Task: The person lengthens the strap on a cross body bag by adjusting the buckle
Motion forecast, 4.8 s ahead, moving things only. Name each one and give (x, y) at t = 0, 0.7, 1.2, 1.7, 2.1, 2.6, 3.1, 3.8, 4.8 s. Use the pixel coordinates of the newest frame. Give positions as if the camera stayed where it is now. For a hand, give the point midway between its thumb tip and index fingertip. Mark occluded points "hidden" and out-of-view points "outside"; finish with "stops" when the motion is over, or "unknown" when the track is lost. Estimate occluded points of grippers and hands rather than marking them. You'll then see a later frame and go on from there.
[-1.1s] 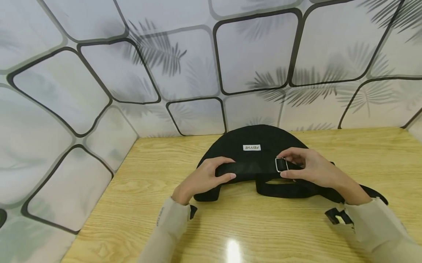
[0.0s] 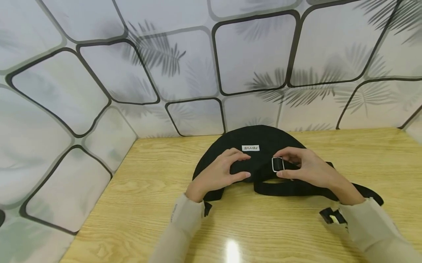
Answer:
black bag strap with metal buckle: (278, 164) (277, 165) (275, 164) (273, 164) (276, 166) (270, 161) (274, 164) (276, 166) (273, 163)
left hand: (249, 167) (274, 170) (271, 166) (274, 164) (279, 169) (273, 163) (276, 166) (278, 170) (275, 167)
right hand: (276, 165) (274, 166) (284, 166) (283, 166) (279, 166) (286, 166) (282, 165) (279, 163) (283, 166)

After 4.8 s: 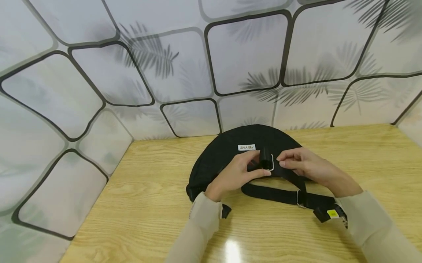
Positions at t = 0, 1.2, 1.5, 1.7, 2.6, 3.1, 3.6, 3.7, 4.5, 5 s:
black bag strap with metal buckle: (268, 162) (273, 166) (273, 166) (273, 164) (285, 161) (304, 160) (319, 167) (323, 169) (333, 181) (334, 185)
left hand: (270, 166) (272, 174) (274, 176) (273, 175) (269, 166) (264, 168) (258, 172) (255, 171) (257, 180) (268, 179)
right hand: (278, 165) (277, 163) (276, 161) (273, 159) (278, 162) (298, 162) (315, 168) (318, 169) (330, 184) (334, 194)

